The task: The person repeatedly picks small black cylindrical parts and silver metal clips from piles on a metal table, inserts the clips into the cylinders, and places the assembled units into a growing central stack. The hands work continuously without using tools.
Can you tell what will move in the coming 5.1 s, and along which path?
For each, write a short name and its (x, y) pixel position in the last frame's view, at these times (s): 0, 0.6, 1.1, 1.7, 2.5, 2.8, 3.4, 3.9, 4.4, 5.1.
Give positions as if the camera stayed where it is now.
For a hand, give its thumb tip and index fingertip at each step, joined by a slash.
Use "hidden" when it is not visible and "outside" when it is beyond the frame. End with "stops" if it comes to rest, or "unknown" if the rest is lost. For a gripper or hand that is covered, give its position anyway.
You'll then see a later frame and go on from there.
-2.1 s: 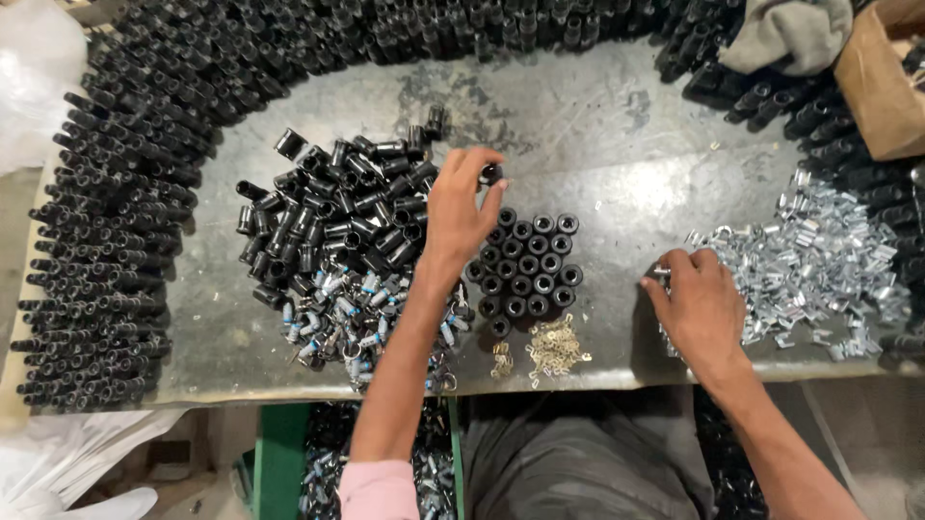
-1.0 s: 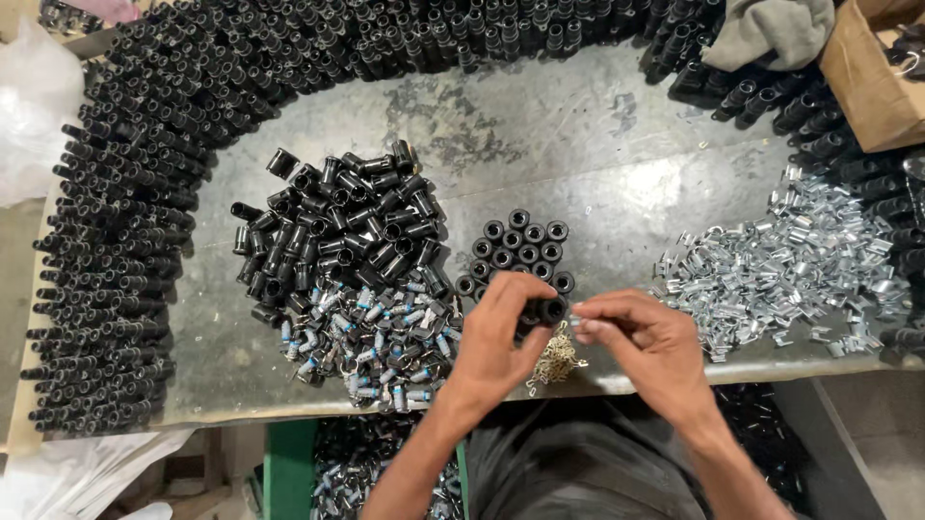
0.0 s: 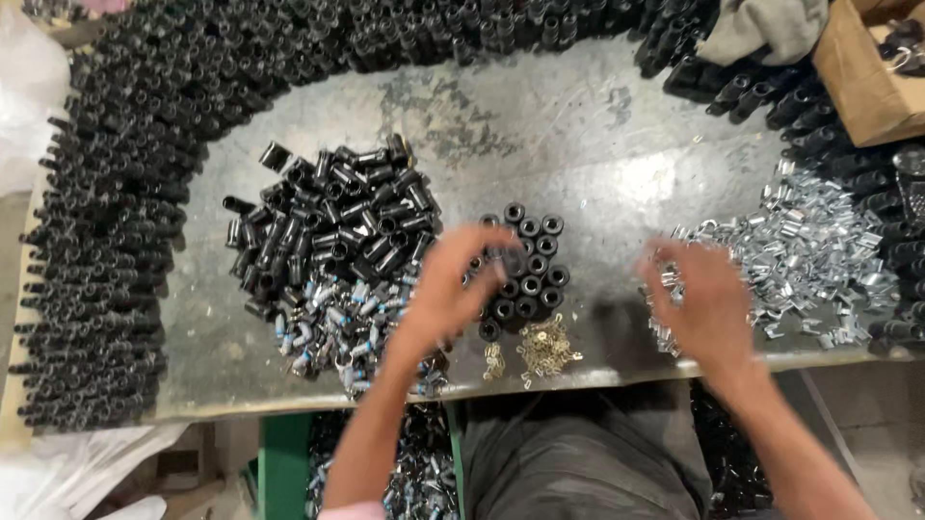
black plastic cylinder: (509, 260) (496, 216) stops
black plastic cylinder: hidden (428, 200) (467, 211) (541, 329) (476, 227) stops
black plastic cylinder: hidden hidden hidden hidden (399, 160) (398, 158) (539, 320) (543, 348) (552, 207) (562, 237)
black plastic cylinder: hidden hidden hidden hidden hidden hidden hidden hidden (418, 245) (461, 273)
silver metal clip: hidden (663, 248) (645, 260) (551, 322) hidden hidden hidden hidden hidden hidden
silver metal clip: hidden hidden hidden hidden hidden (655, 244) (560, 317) (558, 347) hidden hidden
left hand: (496, 277)/(506, 249) (420, 211)/(434, 197) (462, 226)/(456, 205) (538, 335)/(536, 314) (433, 207)/(451, 190) (428, 180)/(422, 154) (537, 343)/(539, 299) (550, 363)/(566, 325) (430, 259)/(425, 250) (479, 286)/(463, 259)
right hand: (640, 274)/(652, 255) (664, 251)/(664, 237) (653, 269)/(643, 254) (561, 331)/(560, 318) (648, 251)/(653, 245) (651, 248)/(660, 238) (577, 327)/(567, 308) (584, 368)/(557, 349) (542, 216)/(549, 192) (651, 283)/(651, 269)

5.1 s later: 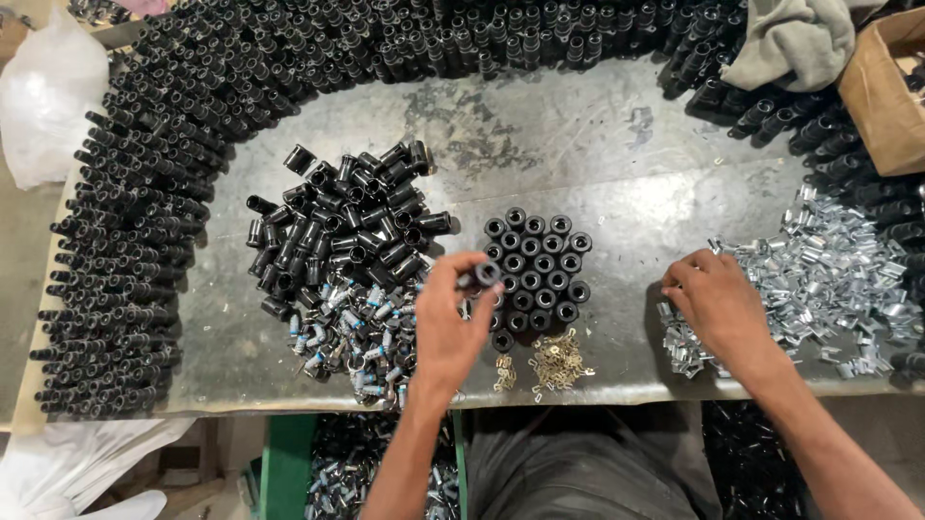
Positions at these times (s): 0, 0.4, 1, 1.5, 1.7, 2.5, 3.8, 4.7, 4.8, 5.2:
black plastic cylinder: (486, 273) (552, 346) (565, 341) (570, 286) (562, 203) (535, 184) (536, 207) stops
black plastic cylinder: (435, 222) (435, 222) (435, 222) (435, 222) (435, 225) (427, 245) (557, 335) (557, 342) (576, 260) (586, 242)
black plastic cylinder: hidden hidden hidden hidden hidden hidden (444, 281) (444, 281) (444, 281) (426, 263)
silver metal clip: (668, 286) (673, 260) (572, 331) hidden hidden hidden hidden hidden hidden hidden
silver metal clip: hidden hidden hidden hidden hidden hidden (654, 262) (564, 338) hidden hidden
left hand: (497, 287)/(483, 259) (555, 350)/(547, 314) (555, 340)/(549, 318) (553, 320)/(533, 287) (444, 233)/(444, 214) (437, 260)/(424, 229) (562, 351)/(551, 313) (556, 356)/(545, 316) (516, 315)/(494, 287) (438, 276)/(421, 247)
right hand: (668, 294)/(668, 280) (672, 272)/(669, 255) (583, 338)/(575, 322) (579, 296)/(591, 263) (565, 200)/(563, 185) (541, 203)/(529, 190) (654, 270)/(656, 260) (560, 350)/(569, 319) (573, 280)/(579, 247) (588, 214)/(588, 196)

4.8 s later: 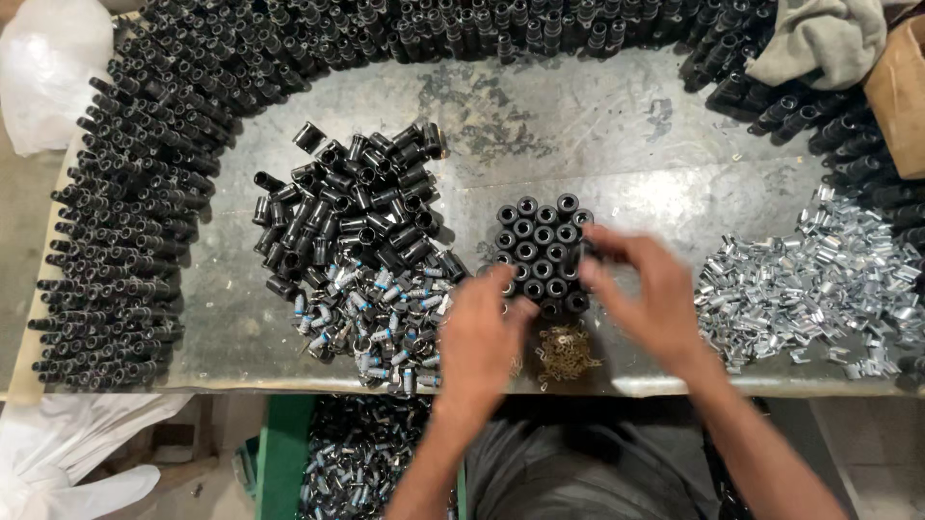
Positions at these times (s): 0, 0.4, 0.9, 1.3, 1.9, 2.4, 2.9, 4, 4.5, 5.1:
black plastic cylinder: (590, 253) (601, 237) stops
black plastic cylinder: (454, 267) (435, 250) (548, 311) (561, 320) (512, 268) (518, 199) stops
black plastic cylinder: hidden hidden (436, 136) (436, 136) (436, 136) (430, 129) (520, 245) (563, 350) (540, 350) (488, 254)
silver metal clip: hidden hidden (621, 300) (570, 314) hidden hidden hidden hidden hidden hidden
silver metal clip: hidden hidden hidden hidden hidden (667, 296) (623, 311) (572, 346) hidden hidden
left hand: (525, 307)/(504, 277) (446, 264)/(430, 234) (551, 325)/(538, 294) (555, 339)/(560, 301) (521, 283)/(520, 249) (446, 129)/(442, 123) (514, 248)/(528, 227) (562, 357)/(550, 336) (551, 353)/(535, 337) (453, 233)/(450, 218)
right hand: (585, 273)/(593, 241) (600, 208)/(601, 190) (631, 309)/(628, 294) (591, 335)/(578, 314) (631, 326)/(639, 298) (673, 308)/(667, 292) (635, 320)/(626, 304) (584, 355)/(580, 341) (551, 401)/(559, 355) (673, 314)/(680, 303)

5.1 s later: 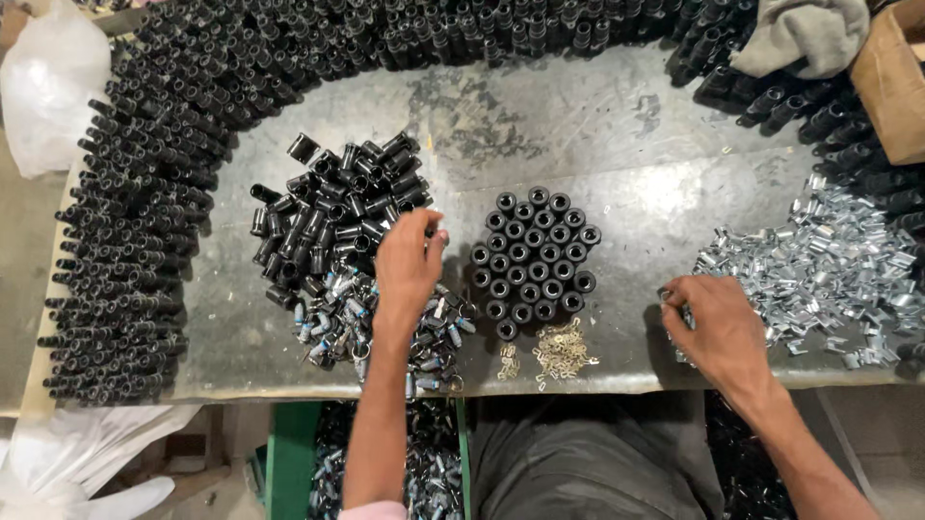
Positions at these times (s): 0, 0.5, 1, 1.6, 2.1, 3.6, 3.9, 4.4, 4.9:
black plastic cylinder: hidden (420, 224) (522, 316) (542, 338) (536, 346) (475, 280) stops
black plastic cylinder: hidden hidden hidden hidden hidden (407, 190) (491, 282) (550, 322) (550, 347)
silver metal clip: hidden (624, 262) (618, 268) (555, 335) hidden hidden hidden hidden hidden
silver metal clip: hidden hidden hidden hidden hidden hidden (649, 279) (583, 312) (560, 342)
left hand: (445, 236)/(441, 222) (421, 243)/(423, 224) (529, 329)/(521, 299) (540, 346)/(535, 314) (534, 347)/(525, 335) (418, 212)/(407, 197) (493, 301)/(489, 270) (548, 327)/(538, 300) (550, 355)/(550, 325)
right hand: (667, 309)/(673, 298) (645, 272)/(650, 251) (620, 275)/(618, 260) (568, 342)/(563, 326) (550, 355)/(549, 328) (641, 306)/(653, 304) (652, 285)/(650, 271) (593, 331)/(586, 300) (571, 356)/(568, 338)

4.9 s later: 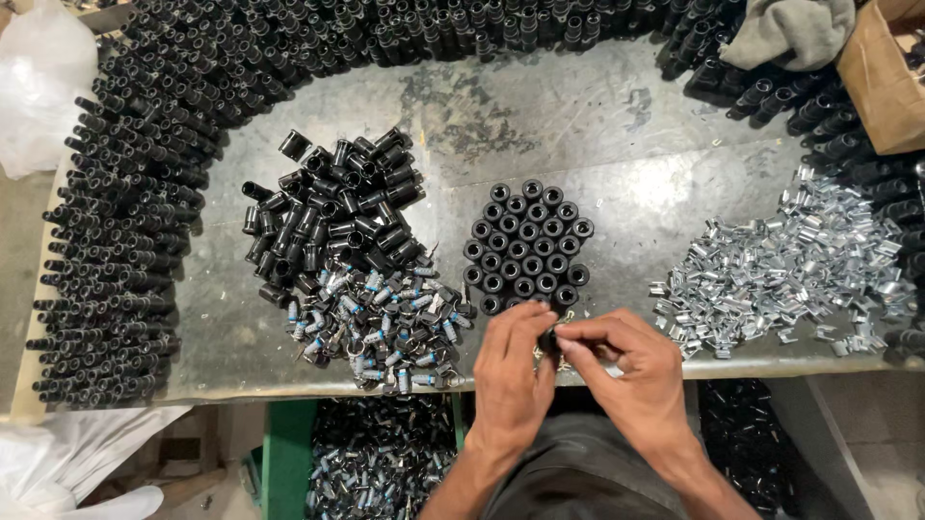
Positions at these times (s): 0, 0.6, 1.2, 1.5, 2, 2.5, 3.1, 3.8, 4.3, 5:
black plastic cylinder: (548, 338) (432, 240) (482, 186) stops
black plastic cylinder: hidden hidden (408, 175) (526, 283) (536, 329) (439, 261) (473, 205) stops
black plastic cylinder: hidden hidden hidden hidden hidden hidden (397, 160) (534, 297) (546, 315) (538, 328)
silver metal clip: hidden (653, 295) (668, 277) (573, 318) hidden hidden hidden hidden hidden hidden
silver metal clip: hidden hidden hidden hidden hidden hidden (617, 267) (606, 267) (556, 311) hidden
left hand: (548, 346)/(547, 317) (453, 251)/(442, 229) (422, 197)/(414, 180) (514, 319)/(514, 283) (531, 338)/(519, 317) (457, 276)/(448, 253) (407, 160)/(406, 152) (531, 313)/(527, 281) (541, 322)/(543, 293) (542, 329)/(533, 314)
right hand: (568, 347)/(566, 329) (644, 308)/(652, 288) (669, 286)/(670, 268) (586, 331)/(580, 313) (544, 361)/(541, 322) (643, 330)/(654, 310) (637, 298)/(649, 292) (611, 274)/(606, 260) (567, 318)/(564, 305) (546, 336)/(551, 319)

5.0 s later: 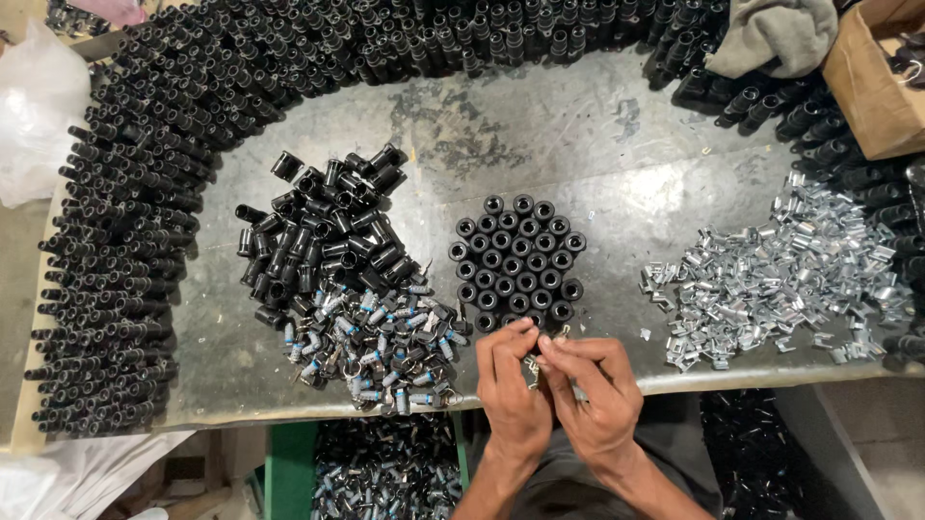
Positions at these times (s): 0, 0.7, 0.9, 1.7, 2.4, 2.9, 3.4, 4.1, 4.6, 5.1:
black plastic cylinder: (535, 347) (457, 253) stops
black plastic cylinder: (387, 157) (387, 157) (377, 152) (532, 308) (532, 342) (426, 216) (459, 215) stops
black plastic cylinder: hidden hidden hidden (398, 201) (398, 201) (392, 197) (388, 193) (520, 353) (526, 364) (432, 240)
silver metal clip: hidden (644, 276) (642, 275) (545, 309) hidden hidden hidden hidden hidden hidden
silver metal clip: hidden hidden hidden hidden hidden (647, 279) (657, 274) (555, 348) (547, 349) hidden
left hand: (539, 347)/(529, 333) (457, 177)/(463, 176) (386, 156)/(380, 133) (532, 319)/(533, 280) (539, 339)/(525, 324) (446, 223)/(434, 207) (400, 200)/(397, 181) (536, 354)/(522, 327) (535, 366)/(527, 344) (438, 251)/(439, 218)
right hand: (542, 355)/(546, 338) (635, 281)/(644, 270) (639, 286)/(641, 271) (556, 320)/(553, 303) (552, 341)/(553, 326) (637, 285)/(653, 270) (662, 274)/(661, 265) (567, 353)/(563, 338) (557, 368)/(552, 349) (658, 269)/(671, 260)

